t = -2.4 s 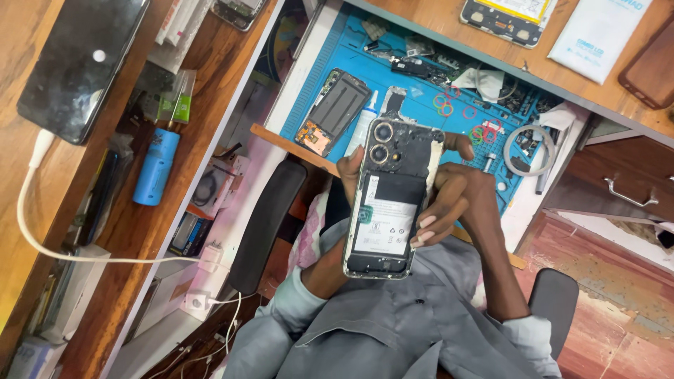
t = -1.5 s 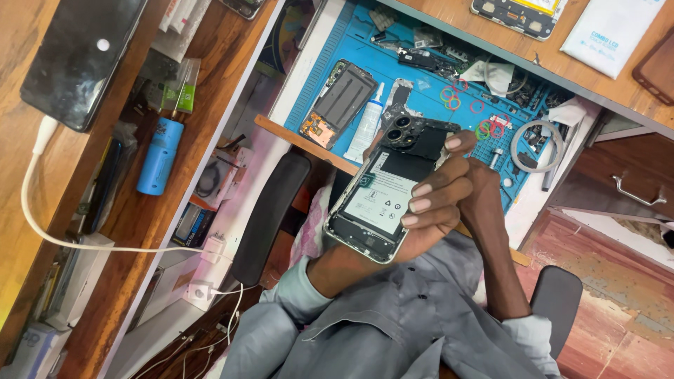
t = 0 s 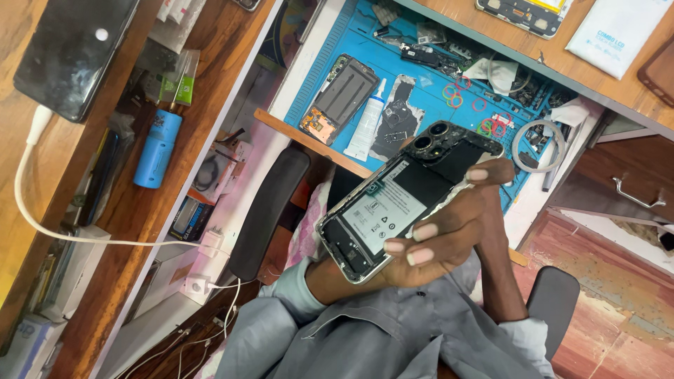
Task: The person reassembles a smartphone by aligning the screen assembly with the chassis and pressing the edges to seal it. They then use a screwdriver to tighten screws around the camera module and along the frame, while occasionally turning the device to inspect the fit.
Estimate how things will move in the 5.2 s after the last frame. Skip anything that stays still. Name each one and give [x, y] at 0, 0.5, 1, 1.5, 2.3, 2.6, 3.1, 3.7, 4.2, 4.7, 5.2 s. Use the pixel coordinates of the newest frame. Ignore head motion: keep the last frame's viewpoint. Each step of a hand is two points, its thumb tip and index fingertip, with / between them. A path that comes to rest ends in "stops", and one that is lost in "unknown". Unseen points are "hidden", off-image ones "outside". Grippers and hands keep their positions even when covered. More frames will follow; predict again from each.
smartphone with exposed back: [409, 200] [415, 209] [425, 222] [428, 222] [425, 219] [414, 222] [419, 209] [426, 212] [465, 205] stops
left hand: [388, 192]/[432, 204] [384, 170]/[457, 211] [391, 139]/[479, 205] [401, 145]/[480, 207] [404, 151]/[483, 200] [392, 147]/[478, 210] [397, 137]/[488, 185] [401, 138]/[490, 190] [465, 178]/[447, 116] [460, 185]/[458, 126] [463, 179]/[467, 123]
right hand: [460, 176]/[460, 181] [421, 225]/[423, 227] [442, 233]/[441, 233] [444, 222]/[444, 221] [481, 187]/[509, 133] [445, 195]/[459, 138] [465, 180]/[481, 126] [474, 196]/[480, 148] [465, 189]/[502, 130] [460, 197]/[516, 126] [466, 200]/[514, 124]

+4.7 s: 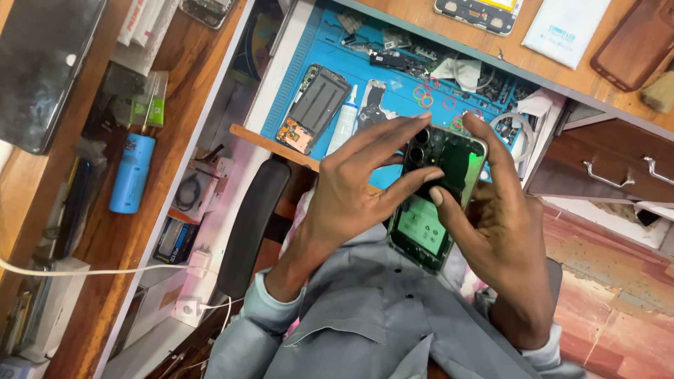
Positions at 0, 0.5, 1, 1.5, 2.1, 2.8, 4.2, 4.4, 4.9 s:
smartphone with exposed back: [435, 198] [439, 197] [433, 205] [431, 211] [426, 212] [420, 220] [448, 217] [455, 238] [453, 241]
left hand: [430, 178]/[421, 121] [434, 173]/[431, 117] [428, 179]/[429, 131] [421, 184]/[428, 141] [420, 196]/[422, 140] [408, 205]/[426, 146] [440, 199]/[425, 170] [433, 228]/[423, 196] [440, 234]/[438, 200]
right hand: [433, 191]/[478, 116] [439, 193]/[476, 115] [433, 197]/[458, 128] [430, 205]/[450, 137] [415, 266]/[431, 159] [414, 280]/[433, 167] [423, 272]/[442, 169] [425, 274]/[480, 173] [419, 262]/[477, 169]

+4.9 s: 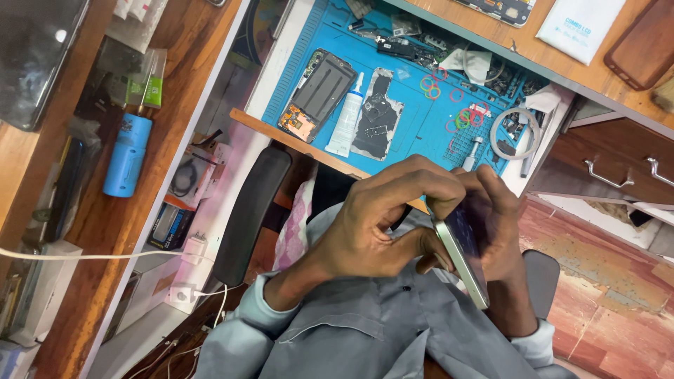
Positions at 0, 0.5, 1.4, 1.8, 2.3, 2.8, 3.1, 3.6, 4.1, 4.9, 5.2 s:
smartphone with exposed back: [461, 244] [463, 246] [455, 216] [448, 213] [349, 157] [380, 170] [400, 177] [396, 169] [399, 180] [404, 186] [404, 183]
small flat pry blade: hidden hidden hidden hidden [416, 171] [412, 173] [426, 169] [475, 159] [466, 191] [466, 193] [462, 185]
left hand: [449, 238]/[450, 203] [440, 231]/[444, 215] [436, 202]/[438, 167] [453, 209]/[456, 141] [269, 139]/[321, 91] [388, 147]/[363, 90] [433, 178]/[393, 105] [455, 206]/[376, 98] [456, 208]/[380, 104] [444, 192]/[391, 109] [436, 190]/[405, 122]
right hand: [423, 263]/[489, 173] [427, 250]/[468, 167] [485, 281]/[437, 213] [492, 217]/[454, 180] [419, 167]/[429, 157] [413, 177]/[419, 172] [416, 181]/[421, 175] [486, 165]/[483, 147] [475, 191]/[498, 173] [471, 200]/[491, 198] [459, 198]/[473, 185]

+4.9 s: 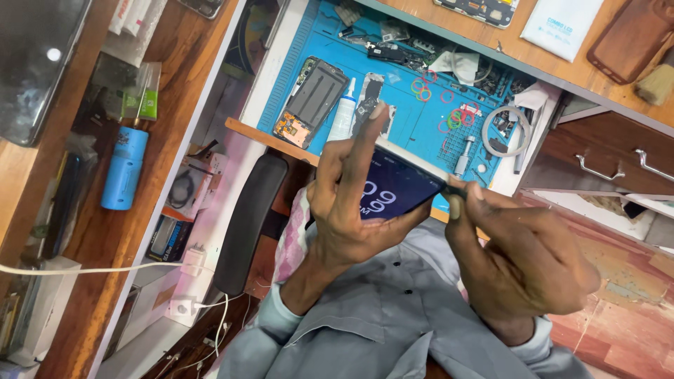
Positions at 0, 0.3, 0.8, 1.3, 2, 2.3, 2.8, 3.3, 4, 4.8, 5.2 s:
smartphone with exposed back: [392, 186] [392, 183] [391, 180] [409, 185] [421, 221] [422, 224] [413, 218] [406, 213] [413, 221] [413, 238] [415, 238]
silver precision screwdriver: [463, 158] [463, 158] [463, 158] [463, 158] hidden hidden hidden [582, 112] [526, 163] [490, 184] [485, 172]
small flat pry blade: [454, 191] [449, 183] [445, 169] [488, 213] hidden hidden hidden hidden hidden hidden hidden
left hand: [433, 190]/[374, 111] [425, 189]/[389, 123] [413, 176]/[389, 107] [451, 204]/[412, 108] [365, 171]/[469, 116] [370, 176]/[475, 140] [368, 171]/[453, 132] [423, 186]/[433, 110] [442, 202]/[454, 140] [444, 214]/[446, 165] [447, 208]/[450, 157]
right hand: [459, 197]/[478, 194] [447, 195]/[459, 182] [450, 179]/[469, 171] [488, 193]/[517, 188] [452, 214]/[450, 208] [458, 220]/[456, 213] [466, 184]/[462, 175] [569, 118]/[599, 93] [503, 167]/[628, 159] [486, 172]/[551, 182] [491, 169]/[536, 160]

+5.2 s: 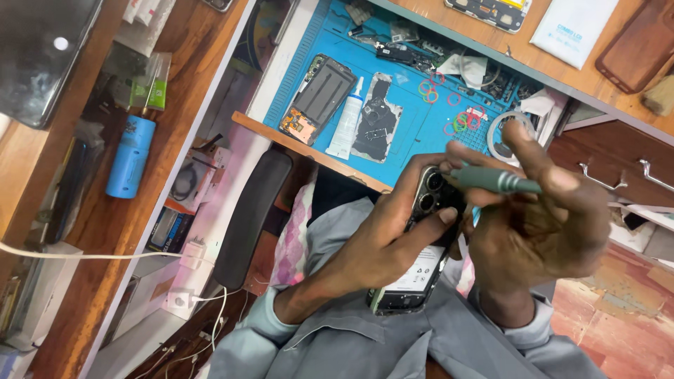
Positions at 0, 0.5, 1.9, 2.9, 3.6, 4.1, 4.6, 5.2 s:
smartphone with exposed back: [420, 242] [410, 232] [331, 197] [372, 194] [391, 198] [398, 203] stops
silver precision screwdriver: [493, 180] [492, 179] [420, 111] [458, 146] [464, 155] stops
left hand: [453, 213]/[457, 164] [444, 208]/[449, 164] [289, 150]/[320, 117] [349, 148]/[371, 116] [409, 210]/[388, 117] [415, 217]/[389, 114] [404, 229]/[392, 107] [403, 228]/[394, 110]
right hand: [498, 177]/[544, 170] [507, 174]/[545, 159] [424, 106]/[416, 104] [448, 151]/[472, 144] [401, 246]/[399, 154] [414, 256]/[407, 154] [398, 269]/[404, 177] [415, 196]/[417, 176]

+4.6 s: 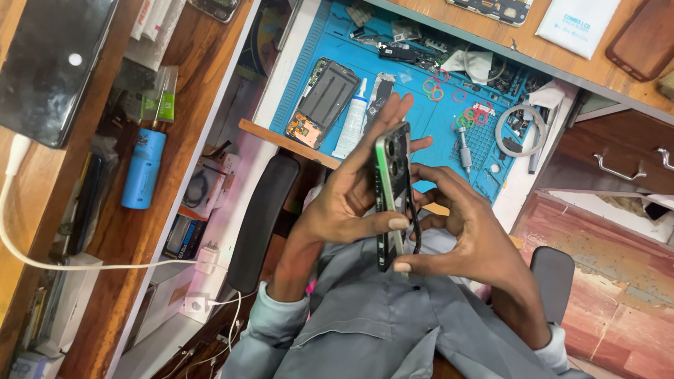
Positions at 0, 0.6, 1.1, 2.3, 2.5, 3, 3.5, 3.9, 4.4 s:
smartphone with exposed back: [396, 197] [398, 197] [402, 198] [394, 182] [402, 183] [409, 198] [398, 205] [397, 206] [397, 215]
left hand: [406, 226]/[391, 104] [404, 224]/[393, 107] [412, 225]/[404, 122] [417, 210]/[383, 129] [415, 209]/[392, 132] [431, 230]/[411, 146] [409, 231]/[426, 162] [412, 237]/[427, 167] [390, 210]/[426, 172]
right hand: [402, 265]/[406, 173] [417, 192]/[419, 173] [419, 190]/[424, 173] [443, 187]/[428, 161] [448, 180]/[434, 157] [448, 184]/[431, 172] [448, 188]/[443, 189] [453, 193]/[451, 199] [447, 208]/[455, 210]

